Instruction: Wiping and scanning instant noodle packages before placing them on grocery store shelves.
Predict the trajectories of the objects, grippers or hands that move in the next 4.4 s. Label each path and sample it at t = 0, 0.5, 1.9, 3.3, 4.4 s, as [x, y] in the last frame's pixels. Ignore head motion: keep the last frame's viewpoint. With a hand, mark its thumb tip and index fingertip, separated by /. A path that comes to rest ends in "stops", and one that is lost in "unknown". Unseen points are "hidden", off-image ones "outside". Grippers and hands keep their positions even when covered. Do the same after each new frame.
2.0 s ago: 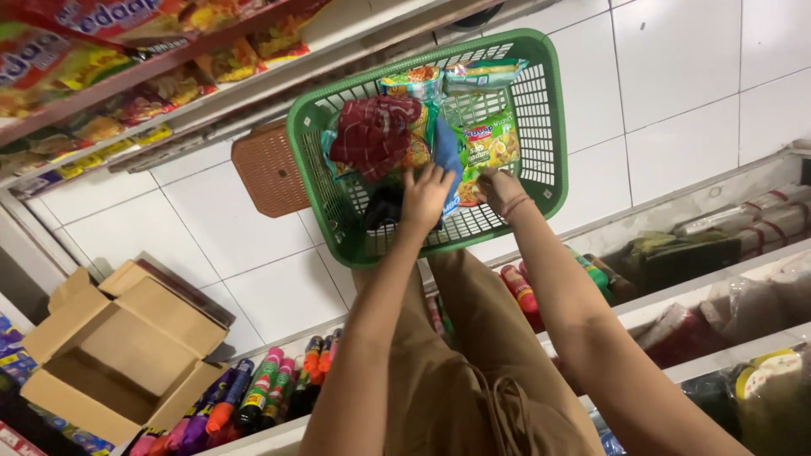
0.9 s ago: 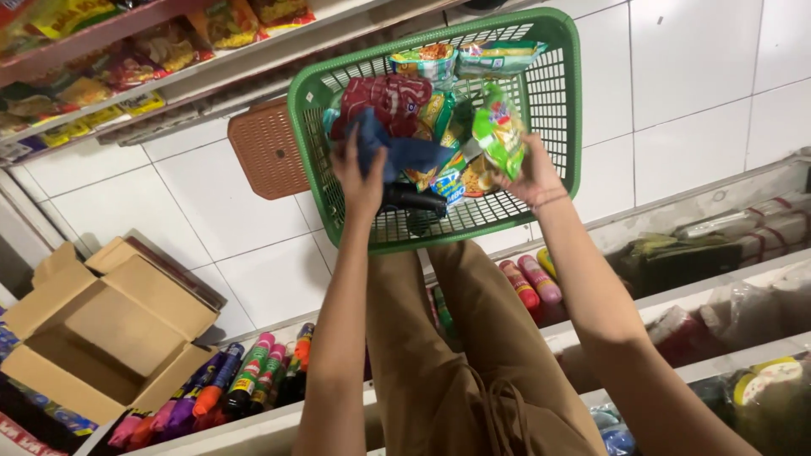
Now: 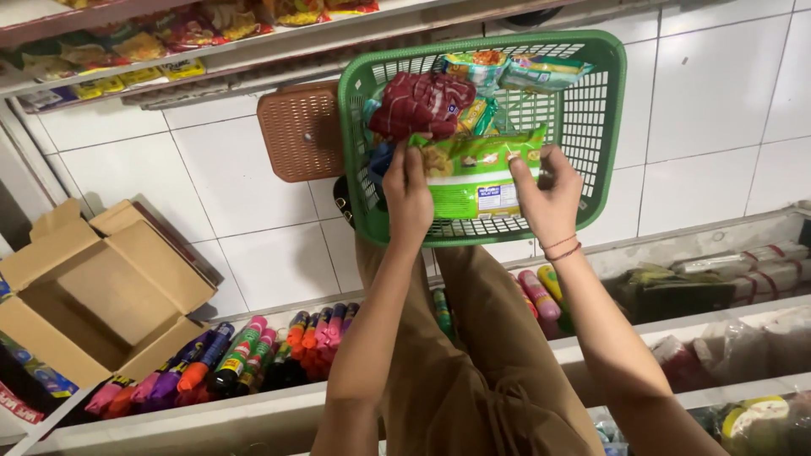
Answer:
black barcode scanner: hidden hidden [433, 276] [409, 181] [377, 243]
bright green noodle packet: [479, 177] [473, 170] [537, 107] [550, 148] outside
left hand: [415, 149]/[424, 138] [408, 132]/[420, 139] [430, 325]/[421, 301] [434, 203]/[423, 182] outside
right hand: [518, 160]/[522, 161] [545, 144]/[508, 160] [652, 112]/[589, 81] [628, 145]/[578, 137] outside

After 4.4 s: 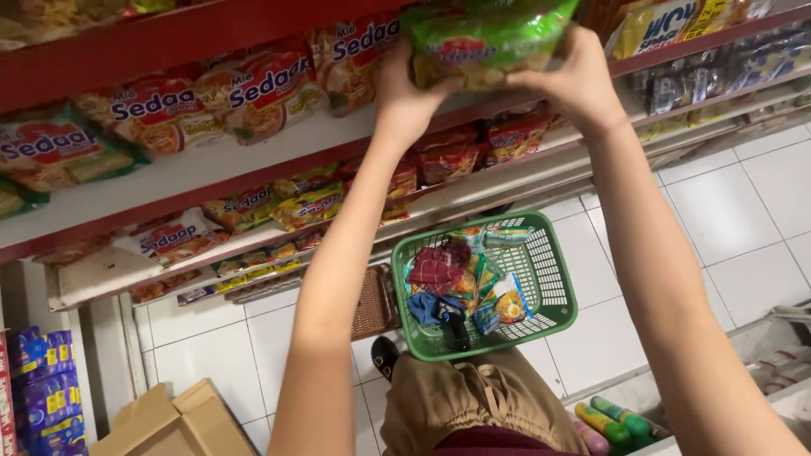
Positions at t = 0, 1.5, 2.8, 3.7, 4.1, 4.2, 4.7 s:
black barcode scanner: [454, 326] [454, 326] [454, 326] [435, 313] [519, 387] [526, 391] [526, 383]
teal and yellow Sedaap noodle packet: [478, 281] [478, 281] [515, 281] [534, 256] [527, 247] [527, 247] [535, 247]
left hand: [461, 88]/[436, 49] [459, 206]/[455, 197] [531, 331]/[525, 321] [440, 345]/[428, 323] [529, 441]/[515, 393] [538, 448]/[523, 397] [536, 441]/[526, 399]
right hand: [510, 83]/[520, 39] [572, 200]/[598, 184] [520, 285]/[519, 277] [577, 252]/[546, 248] [571, 241]/[538, 236] [572, 241]/[538, 236] [579, 242]/[547, 237]

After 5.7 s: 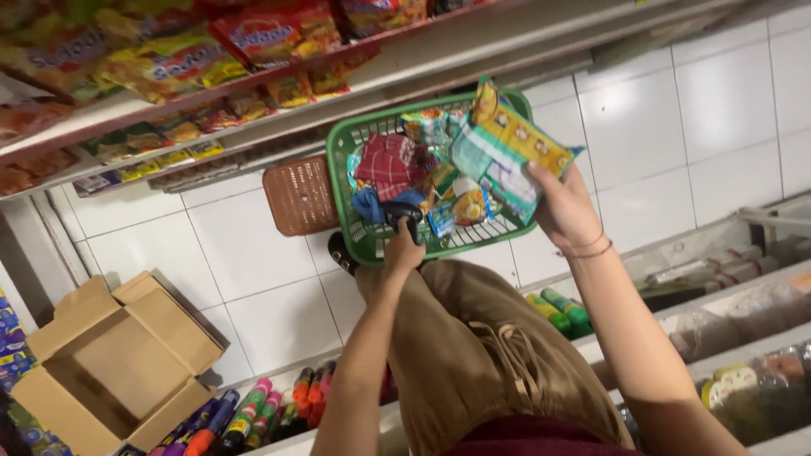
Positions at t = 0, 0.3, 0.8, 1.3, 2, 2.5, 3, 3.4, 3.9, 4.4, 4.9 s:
blue cloth: [376, 204] [376, 204] [376, 204] [376, 204] [376, 204] [376, 204] [376, 204] [376, 204] [376, 204] [376, 204] [410, 199]
red plaid cloth: [392, 163] [392, 163] [392, 163] [392, 163] [392, 163] [392, 163] [392, 163] [392, 163] [392, 163] [457, 183] [501, 140]
black barcode scanner: [404, 217] [434, 227] [443, 221] [453, 215] stops
teal and yellow Sedaap noodle packet: [509, 152] [509, 161] [432, 175] [289, 204] outside outside outside hidden hidden hidden hidden
left hand: [424, 242]/[406, 215] [444, 237]/[439, 229] [454, 224]/[413, 176] [268, 240]/[245, 191] outside outside outside [260, 196]/[238, 181] [407, 224]/[410, 207] [465, 224]/[469, 214] [418, 218]/[414, 213]
right hand: [531, 164]/[524, 139] [525, 168]/[517, 149] [465, 244]/[463, 190] [333, 188]/[325, 173] outside outside unknown

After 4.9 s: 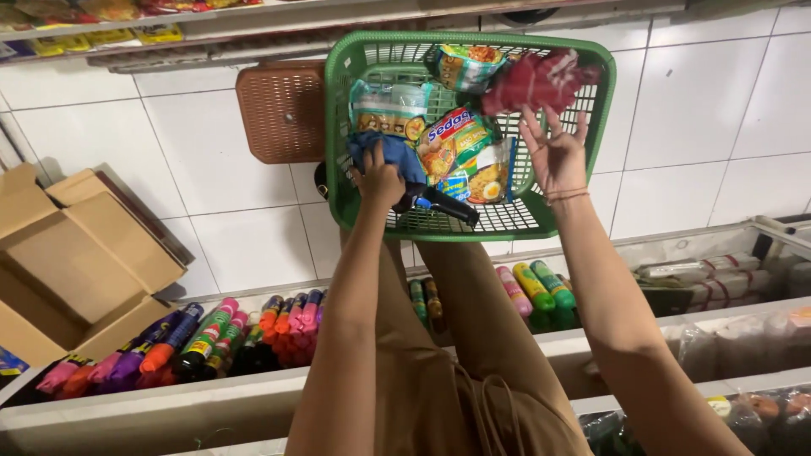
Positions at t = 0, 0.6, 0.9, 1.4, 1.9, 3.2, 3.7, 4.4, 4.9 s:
blue cloth: [390, 157] [386, 176] [374, 144] [393, 92] [284, 182] stops
red plaid cloth: [539, 82] [504, 122] stops
black barcode scanner: [437, 203] [437, 203] [437, 203] [437, 203] [421, 183] [526, 305] [697, 248] [802, 438] [635, 263]
white and blue Indomie noodle packet: [482, 177] [477, 173] [486, 169] [496, 165] [488, 183] [424, 342] [619, 320] outside outside
left hand: [401, 180]/[397, 173] [372, 182]/[370, 183] [359, 152]/[360, 135] [409, 128]/[368, 108] [457, 187]/[419, 162] [409, 312]/[440, 261] [562, 228]/[579, 232] outside/[707, 415] [590, 315]/[577, 279]
right hand: [539, 136]/[569, 107] [488, 171]/[503, 165] [503, 163]/[511, 162] [506, 170]/[508, 162] [486, 188]/[490, 177] [511, 398]/[547, 377] [696, 397]/[751, 311] outside outside

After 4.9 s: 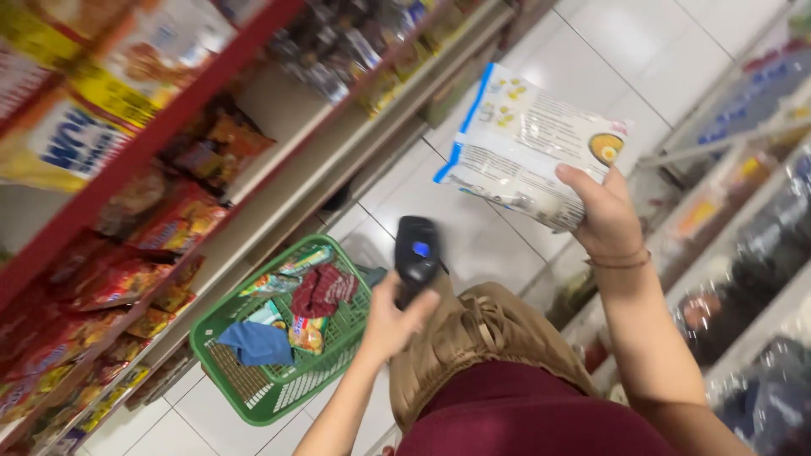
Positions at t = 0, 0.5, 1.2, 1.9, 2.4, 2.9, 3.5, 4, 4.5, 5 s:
black barcode scanner: [416, 257] [333, 314] [353, 307] stops
white and blue Indomie noodle packet: [535, 148] [490, 122] [409, 105] outside outside [272, 1] hidden hidden hidden hidden
teal and yellow Sedaap noodle packet: [307, 333] [307, 333] [307, 333] [307, 333] [307, 333] [307, 333] [307, 333] [307, 333] [286, 385] outside
left hand: [431, 302]/[418, 284] [361, 313]/[337, 313] [393, 201]/[358, 171] [306, 85]/[247, 54] [245, 70]/[181, 61] unknown
right hand: [561, 172]/[554, 135] [511, 126]/[506, 105] [438, 131]/[440, 98] [351, 32]/outside [324, 7]/outside [302, 7]/outside [346, 74]/[341, 47] [353, 289]/[330, 300] [342, 288]/[333, 282] [366, 318]/[368, 321]

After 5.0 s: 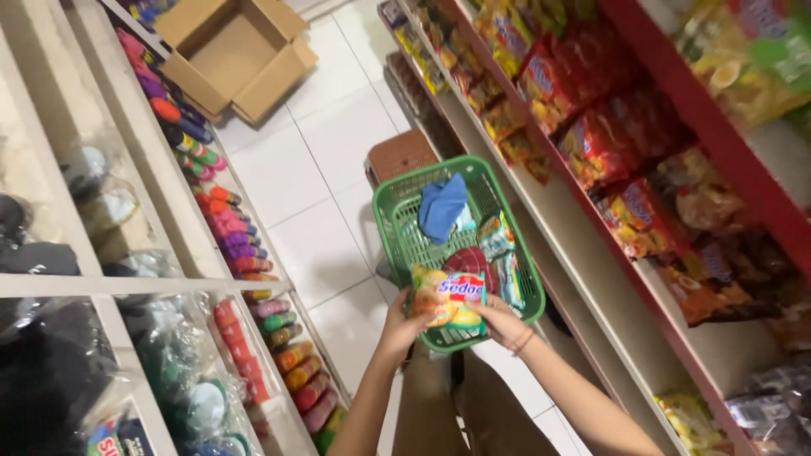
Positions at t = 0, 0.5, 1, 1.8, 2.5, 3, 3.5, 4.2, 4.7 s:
blue cloth: [442, 208] [442, 208] [442, 208] [442, 208] [442, 208] [442, 208] [442, 208] [442, 208] [435, 190]
teal and yellow Sedaap noodle packet: [449, 298] [356, 279] [266, 235] outside outside outside outside hidden hidden
left hand: [435, 313]/[418, 286] [356, 269]/[366, 262] [256, 203]/[296, 233] [228, 11]/outside outside outside outside [382, 186]/[404, 193] [406, 202]/[416, 195]
right hand: [469, 301]/[459, 297] [403, 285]/[404, 270] [339, 254]/[346, 233] [293, 29]/[306, 17] outside outside outside [380, 220]/[401, 228] [431, 221]/[441, 229]

